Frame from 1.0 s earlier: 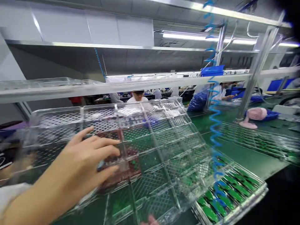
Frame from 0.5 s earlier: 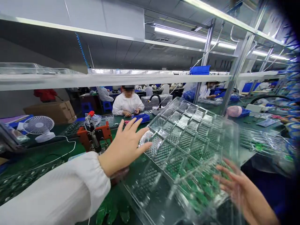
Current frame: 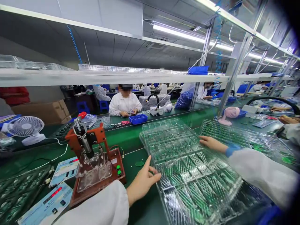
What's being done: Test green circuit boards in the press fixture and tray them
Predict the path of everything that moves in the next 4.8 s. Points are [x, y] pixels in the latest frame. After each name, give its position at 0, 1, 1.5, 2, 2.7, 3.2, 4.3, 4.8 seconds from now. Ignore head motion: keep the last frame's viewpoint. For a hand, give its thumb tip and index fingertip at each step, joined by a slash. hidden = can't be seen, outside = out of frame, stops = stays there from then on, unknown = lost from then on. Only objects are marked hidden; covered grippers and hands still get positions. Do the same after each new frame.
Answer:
clear plastic compartment tray: [187, 164] [182, 160] [166, 154] stops
green oval circuit board: hidden hidden hidden outside outside [89, 180] [88, 181] [87, 182]
green oval circuit board: hidden hidden hidden [115, 218] [116, 209] [120, 198] [99, 176] [101, 175]
left hand: [160, 174]/[149, 156] [158, 156]/[150, 147] [161, 224]/[163, 206] outside outside [89, 184]/[91, 181] [87, 186]/[92, 181] [86, 187]/[91, 181]
right hand: [196, 137]/[196, 137] [190, 140]/[191, 138] [183, 151]/[179, 147] outside [117, 210]/[114, 207] [121, 200]/[122, 194] [103, 170]/[103, 168] [105, 170]/[104, 164]

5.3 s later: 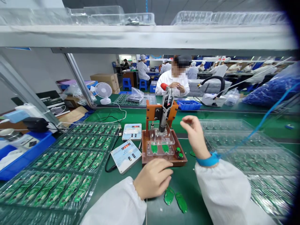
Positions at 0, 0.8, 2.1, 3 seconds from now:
red-handled press lever: [164, 86] [180, 104] [173, 123] [174, 122]
left hand: [169, 176]/[173, 174] [173, 180]/[175, 179] [137, 145]/[136, 135] [132, 158]/[132, 135]
right hand: [180, 122]/[181, 119] [182, 108]/[177, 88] [171, 136]/[171, 122] [171, 136]/[173, 123]

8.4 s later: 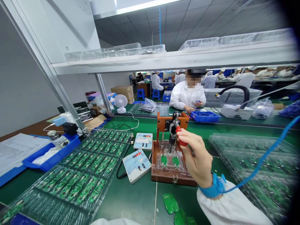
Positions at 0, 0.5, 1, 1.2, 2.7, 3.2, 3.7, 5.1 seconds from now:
green oval circuit board: [164, 160] [164, 160] [164, 160] [164, 160] outside outside outside hidden
green oval circuit board: [176, 161] [176, 161] [176, 161] [176, 161] outside outside outside hidden
green oval circuit board: [168, 204] [168, 204] [168, 204] [168, 204] [168, 204] [168, 204] [167, 202] [164, 160]
green oval circuit board: [191, 221] [191, 221] [191, 221] [191, 221] [191, 221] [191, 221] outside [177, 162]
red-handled press lever: [181, 137] [175, 99] stops
right hand: [183, 144]/[179, 137] [174, 92]/[169, 96] [196, 112]/[197, 108] [190, 145]/[189, 145] outside outside outside/[194, 223] [177, 166]/[174, 159]

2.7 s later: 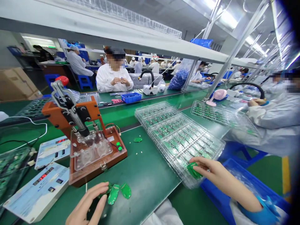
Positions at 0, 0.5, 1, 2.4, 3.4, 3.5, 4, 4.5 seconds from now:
green oval circuit board: [193, 170] [186, 165] [182, 163] hidden hidden hidden hidden hidden
green oval circuit board: [196, 173] [192, 172] [185, 166] hidden hidden hidden hidden hidden
green oval circuit board: [108, 189] [108, 189] [104, 193] [89, 158] [82, 160] stops
green oval circuit board: [126, 191] [126, 191] [126, 194] [101, 152] [90, 155] stops
red-handled press lever: [62, 81] [62, 81] [62, 81] [62, 81] [62, 81] [62, 81] [49, 71] [32, 117]
right hand: [193, 165]/[189, 162] [182, 157]/[182, 152] [128, 201]/[123, 190] [103, 155]/[99, 151] [108, 128]/[105, 128] [105, 113]/[102, 109] [37, 56]/[38, 64] [53, 120]/[15, 108]

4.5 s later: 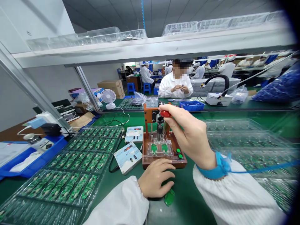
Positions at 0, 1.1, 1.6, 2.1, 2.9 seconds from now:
red-handled press lever: [165, 114] [163, 125] stops
left hand: [173, 183]/[176, 179] [175, 180]/[175, 179] [140, 138]/[139, 132] unknown
right hand: [168, 118]/[158, 107] [165, 136]/[162, 125] stops

